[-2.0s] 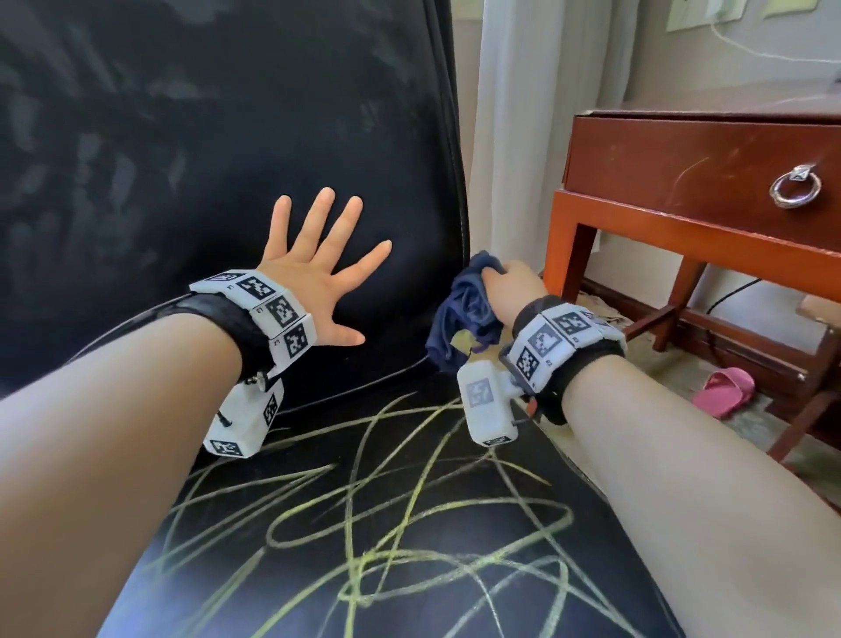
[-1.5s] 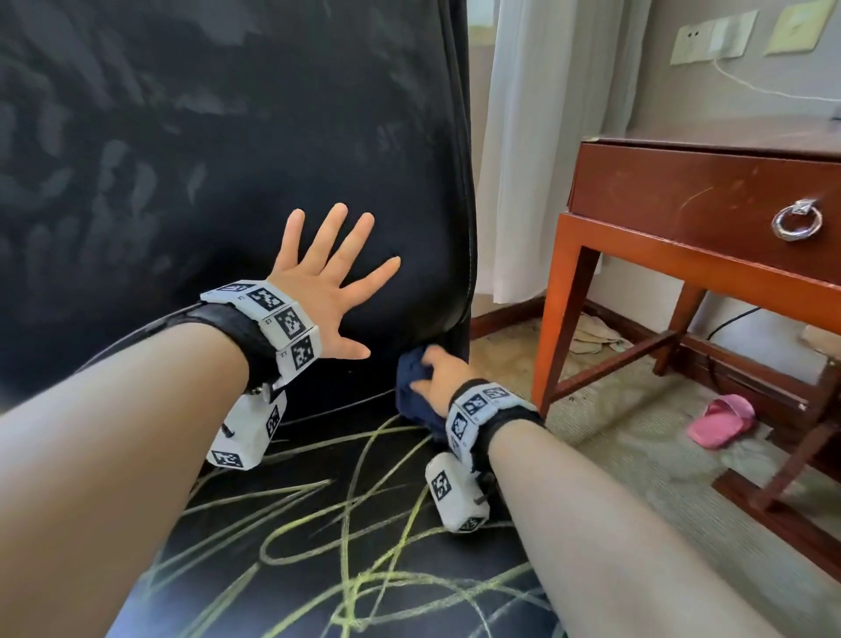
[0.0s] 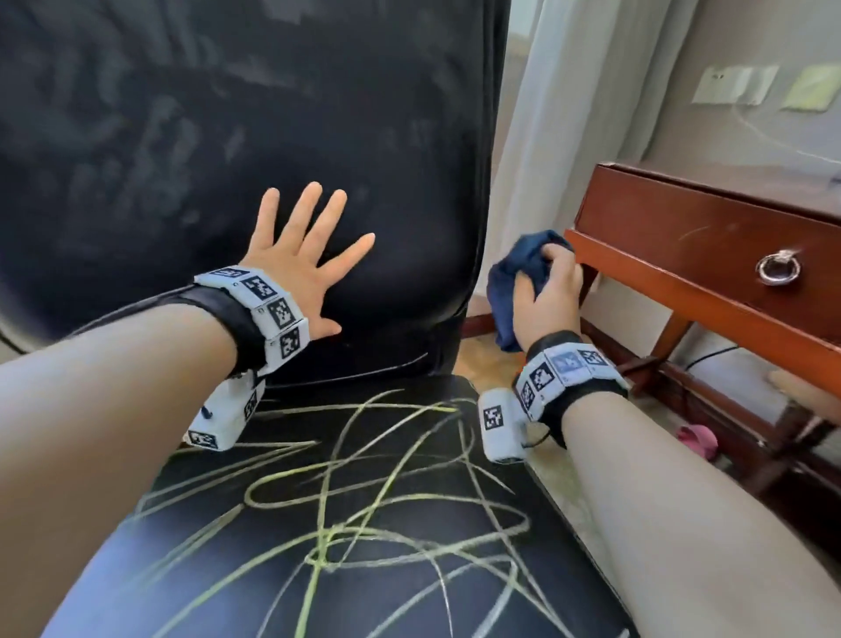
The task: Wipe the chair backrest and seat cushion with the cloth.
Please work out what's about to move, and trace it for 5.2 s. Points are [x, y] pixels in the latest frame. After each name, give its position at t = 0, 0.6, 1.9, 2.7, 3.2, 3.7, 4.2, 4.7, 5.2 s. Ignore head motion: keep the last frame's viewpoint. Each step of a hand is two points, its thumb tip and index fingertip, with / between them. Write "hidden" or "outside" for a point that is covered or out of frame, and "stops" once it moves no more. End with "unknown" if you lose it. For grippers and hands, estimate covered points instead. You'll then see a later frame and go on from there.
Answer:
dark blue cloth: [513, 281] [478, 284] [452, 294] [129, 227] [194, 340] [284, 372] [222, 421] [47, 429] [183, 394]
left hand: [350, 322]/[368, 223] [350, 318]/[359, 217] [340, 326]/[360, 229] outside [91, 354]/[101, 249] [124, 357]/[104, 241] [18, 492]/[67, 373] [48, 570]/[99, 488] [45, 562]/[102, 484]
right hand: [526, 273]/[537, 251] [501, 252]/[504, 234] [460, 271]/[464, 255] [131, 187]/[138, 163] [211, 377]/[178, 362] [303, 389]/[316, 389] [254, 447]/[214, 422] [123, 431]/[105, 422] [210, 410]/[219, 402]

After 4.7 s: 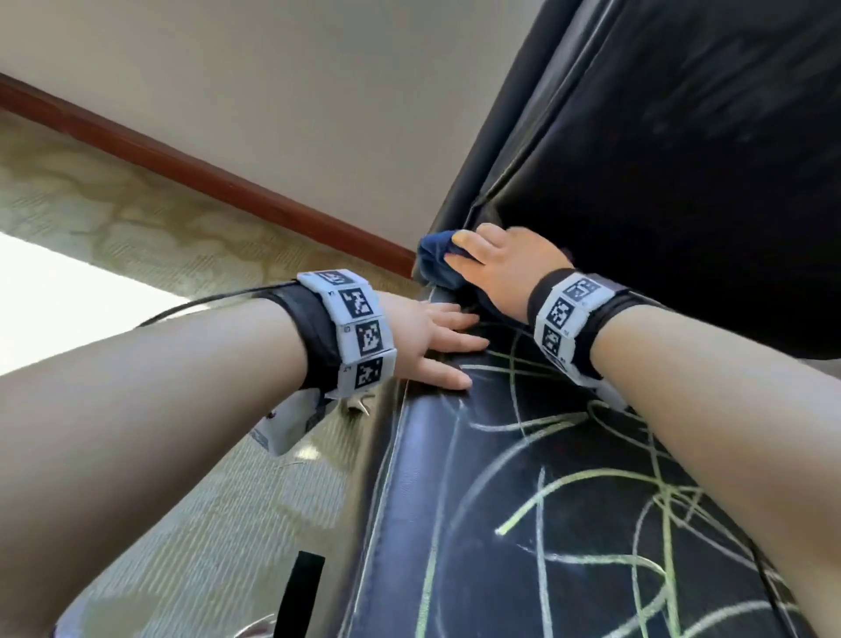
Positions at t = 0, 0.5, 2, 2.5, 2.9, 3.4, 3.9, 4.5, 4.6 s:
dark blue cloth: [444, 260] [526, 291] [536, 297] [582, 323] [586, 331] [584, 317] [660, 345] [762, 406] [731, 392]
left hand: [464, 378]/[487, 334] [472, 372]/[494, 333] [471, 359]/[492, 339] [516, 357]/[540, 340] [587, 425]/[586, 372] [592, 424]/[586, 371] [644, 422]/[648, 375] [667, 445]/[650, 416] [668, 445]/[652, 414]
right hand: [500, 297]/[479, 280] [549, 319]/[548, 315] [556, 335]/[525, 293] [574, 334]/[587, 318] [594, 337]/[588, 318] [597, 331]/[578, 313] [674, 358]/[643, 337] [771, 408]/[738, 383] [745, 394]/[709, 365]

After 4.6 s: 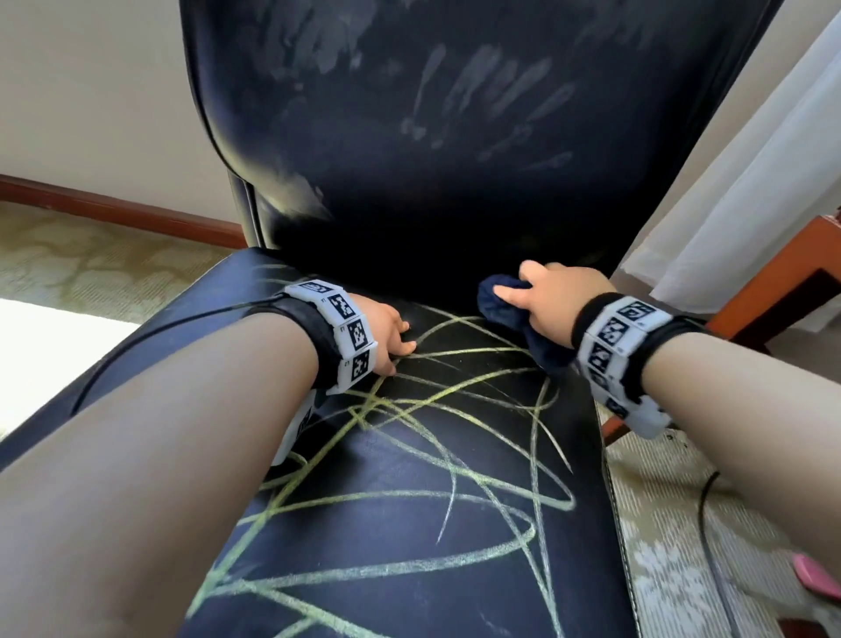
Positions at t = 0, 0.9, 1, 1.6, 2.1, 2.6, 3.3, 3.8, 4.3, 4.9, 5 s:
dark blue cloth: [513, 308] [486, 316] [485, 318] [503, 348] [594, 327] [560, 328] [559, 364] [567, 350] [554, 345] [556, 342] [559, 348]
left hand: [397, 363]/[415, 341] [396, 365]/[411, 346] [397, 363]/[414, 344] [399, 364]/[413, 351] [391, 359]/[417, 318] [402, 336]/[426, 305] [481, 394]/[457, 335] [489, 421]/[454, 333] [493, 432]/[455, 333] stops
right hand: [520, 306]/[493, 285] [489, 322]/[468, 296] [489, 330]/[473, 304] [508, 362]/[502, 318] [625, 305]/[614, 297] [598, 300]/[587, 268] [515, 374]/[515, 336] [522, 352]/[518, 319] [516, 343]/[505, 330] [526, 341]/[530, 311] [529, 352]/[533, 319]

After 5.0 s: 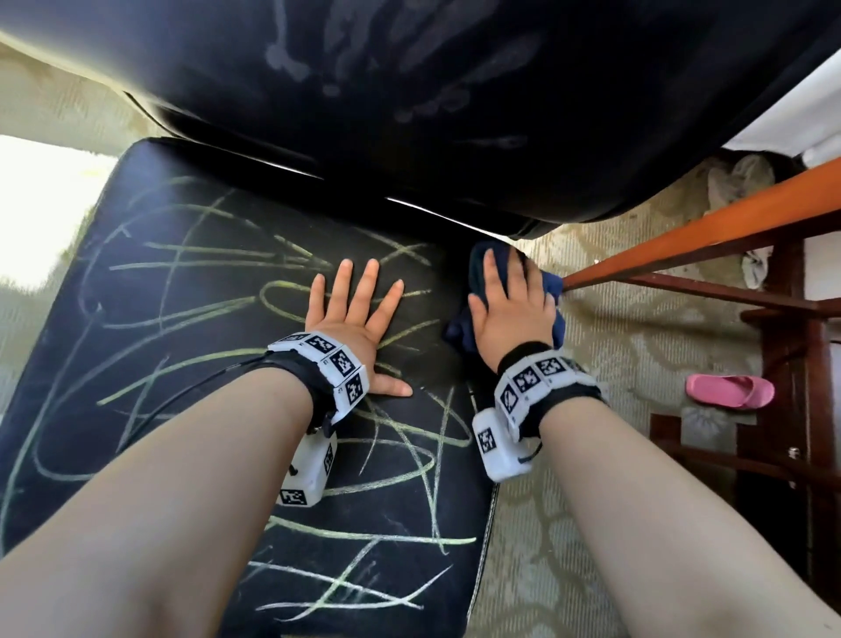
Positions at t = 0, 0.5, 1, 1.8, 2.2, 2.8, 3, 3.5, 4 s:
dark blue cloth: [505, 295] [428, 300] [359, 260] [429, 271] [427, 273] [383, 244] [289, 244] [257, 264] [264, 212]
left hand: [416, 388]/[396, 277] [337, 363]/[317, 252] [338, 360]/[312, 257] [339, 360]/[311, 255] [342, 359]/[315, 255] [195, 321]/[153, 209] [177, 327]/[143, 217] [163, 331]/[130, 228] [169, 331]/[133, 229]
right hand: [474, 294]/[489, 249] [413, 324]/[410, 266] [368, 266]/[362, 214] [437, 293]/[438, 246] [426, 282]/[440, 244] [363, 250]/[396, 209] [280, 254]/[285, 205] [258, 228]/[297, 171] [242, 224]/[270, 172]

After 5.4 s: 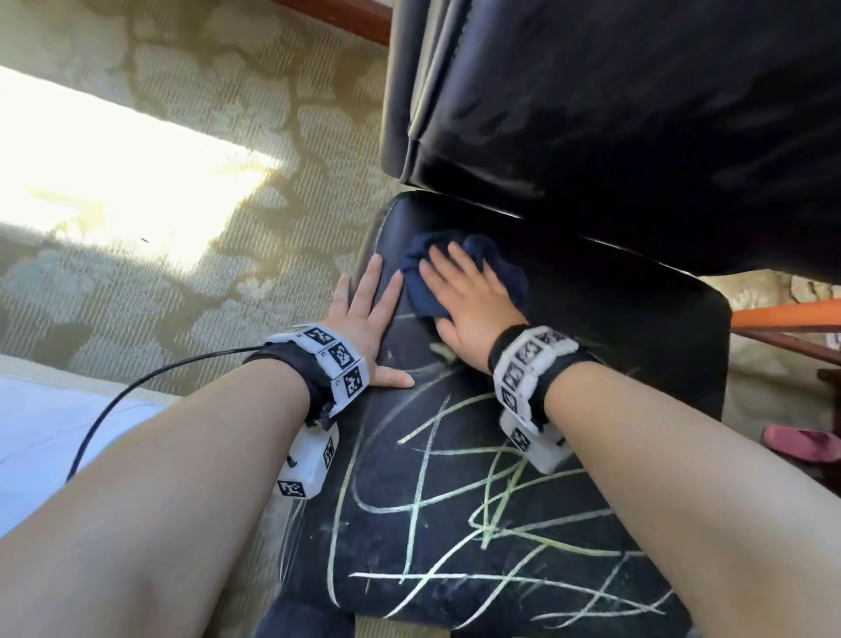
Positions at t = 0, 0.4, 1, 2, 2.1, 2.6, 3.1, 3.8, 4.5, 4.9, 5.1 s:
dark blue cloth: [455, 274] [425, 238] [393, 223] [390, 299] [399, 301] [419, 299] [394, 339] [364, 375] [364, 454] [367, 390] [346, 476]
left hand: [415, 385]/[395, 273] [399, 370]/[352, 271] [399, 369]/[342, 277] [393, 372]/[329, 283] [395, 371]/[330, 264] [424, 314]/[431, 259] [400, 375]/[391, 309] [350, 386]/[357, 335] [374, 501]/[351, 426] [348, 423]/[352, 369] [329, 518]/[346, 456]
right hand: [437, 312]/[423, 254] [408, 243]/[415, 196] [383, 234]/[383, 200] [386, 339]/[362, 281] [429, 271]/[432, 213] [465, 283]/[475, 241] [434, 358]/[431, 316] [423, 393]/[421, 331] [413, 472]/[415, 393] [408, 494]/[414, 410] [406, 497]/[414, 412]

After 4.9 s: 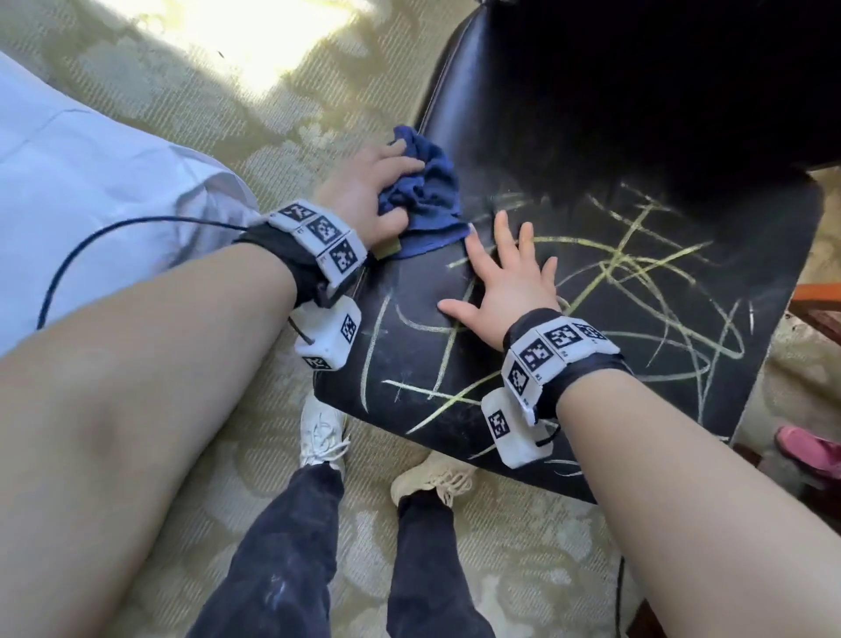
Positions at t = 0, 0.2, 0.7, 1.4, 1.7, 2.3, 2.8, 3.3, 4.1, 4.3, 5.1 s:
dark blue cloth: [423, 195] [384, 267] [407, 213] [390, 269] [352, 379] [354, 370] [315, 279] [333, 369] [330, 395] [366, 369] [416, 357]
left hand: [400, 212]/[417, 162] [362, 287]/[390, 244] [385, 234]/[411, 184] [369, 301]/[395, 251] [326, 409]/[357, 347] [336, 392]/[334, 333] [303, 302]/[292, 242] [337, 419]/[348, 367] [314, 418]/[310, 369] [369, 422]/[382, 357] [398, 435]/[422, 384]
right hand: [439, 299]/[467, 224] [438, 300]/[466, 225] [437, 302]/[465, 227] [441, 308]/[465, 233] [442, 316]/[463, 240] [423, 308]/[463, 241] [427, 304]/[465, 237] [429, 315]/[464, 247] [426, 315]/[463, 245] [434, 309]/[471, 243] [475, 338]/[502, 278]

